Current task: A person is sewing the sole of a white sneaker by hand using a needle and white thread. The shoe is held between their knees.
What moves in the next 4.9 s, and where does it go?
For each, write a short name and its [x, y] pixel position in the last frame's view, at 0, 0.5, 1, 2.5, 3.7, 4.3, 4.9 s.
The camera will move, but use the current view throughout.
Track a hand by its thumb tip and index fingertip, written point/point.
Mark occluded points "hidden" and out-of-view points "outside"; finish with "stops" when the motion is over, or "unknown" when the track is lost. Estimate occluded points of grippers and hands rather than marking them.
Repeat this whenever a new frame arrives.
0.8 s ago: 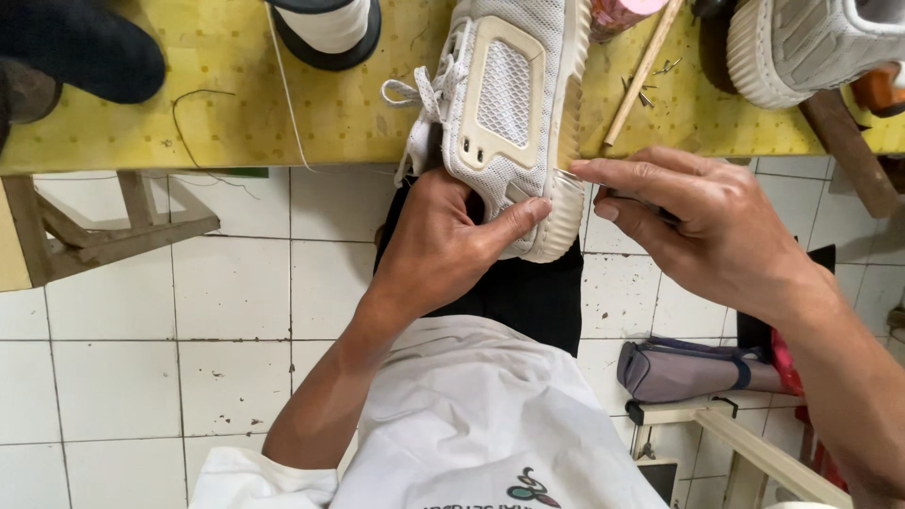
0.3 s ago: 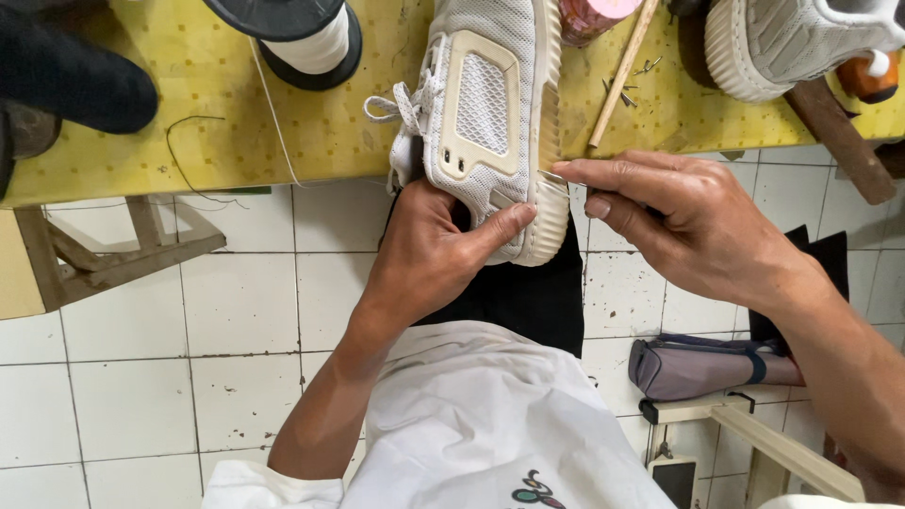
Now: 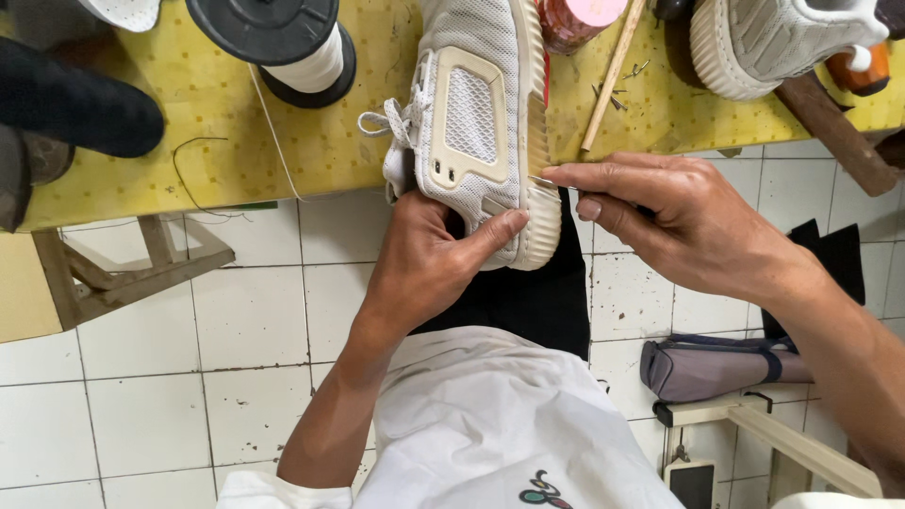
white knit sneaker: [474, 120] [481, 121] [495, 117] [535, 274] [535, 313] [534, 307] [525, 308]
stitching awl needle: [560, 184] [602, 190] [570, 175] [576, 362] [554, 351] stops
white sewing thread: [274, 134] [274, 134] [274, 134] [274, 134] [469, 311] [458, 299] [451, 301]
left hand: [522, 216]/[519, 191] [527, 217]/[518, 191] [541, 222]/[506, 230] [551, 391]/[538, 362] [505, 350]/[510, 352] [527, 352]/[528, 357] [517, 353]/[509, 360]
right hand: [584, 204]/[547, 172] [590, 215]/[553, 169] [576, 191]/[577, 190] [576, 376]/[590, 378] [562, 360]/[561, 355] [566, 356]/[564, 352] [553, 353]/[555, 350]

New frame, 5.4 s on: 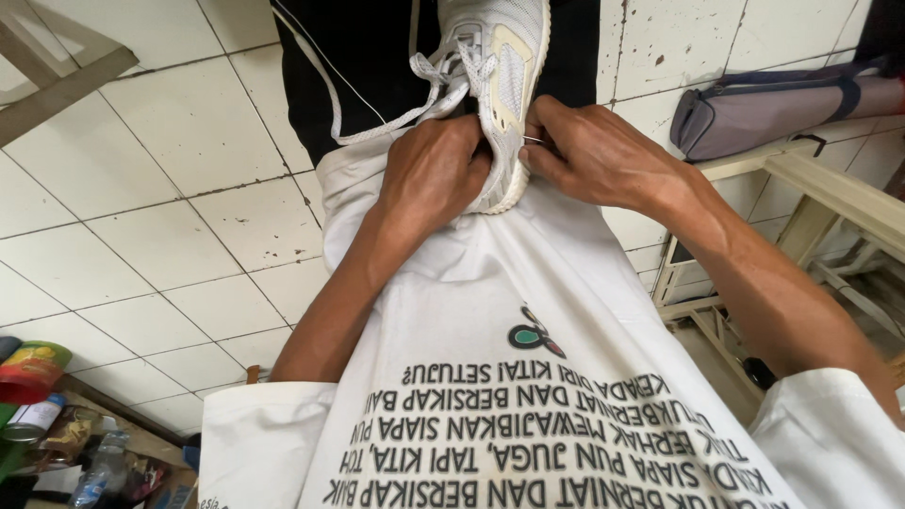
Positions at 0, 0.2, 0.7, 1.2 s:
stitching awl needle: [536, 140] [544, 142] [564, 143] [567, 138]
white sewing thread: [353, 92] [366, 92] [373, 89] [378, 195]
left hand: [480, 152]/[475, 158] [487, 153]/[480, 160] [488, 154]/[485, 155] [243, 226]/[225, 222]
right hand: [531, 151]/[539, 143] [535, 149]/[541, 143] [538, 153]/[560, 131] [541, 149]/[563, 137]

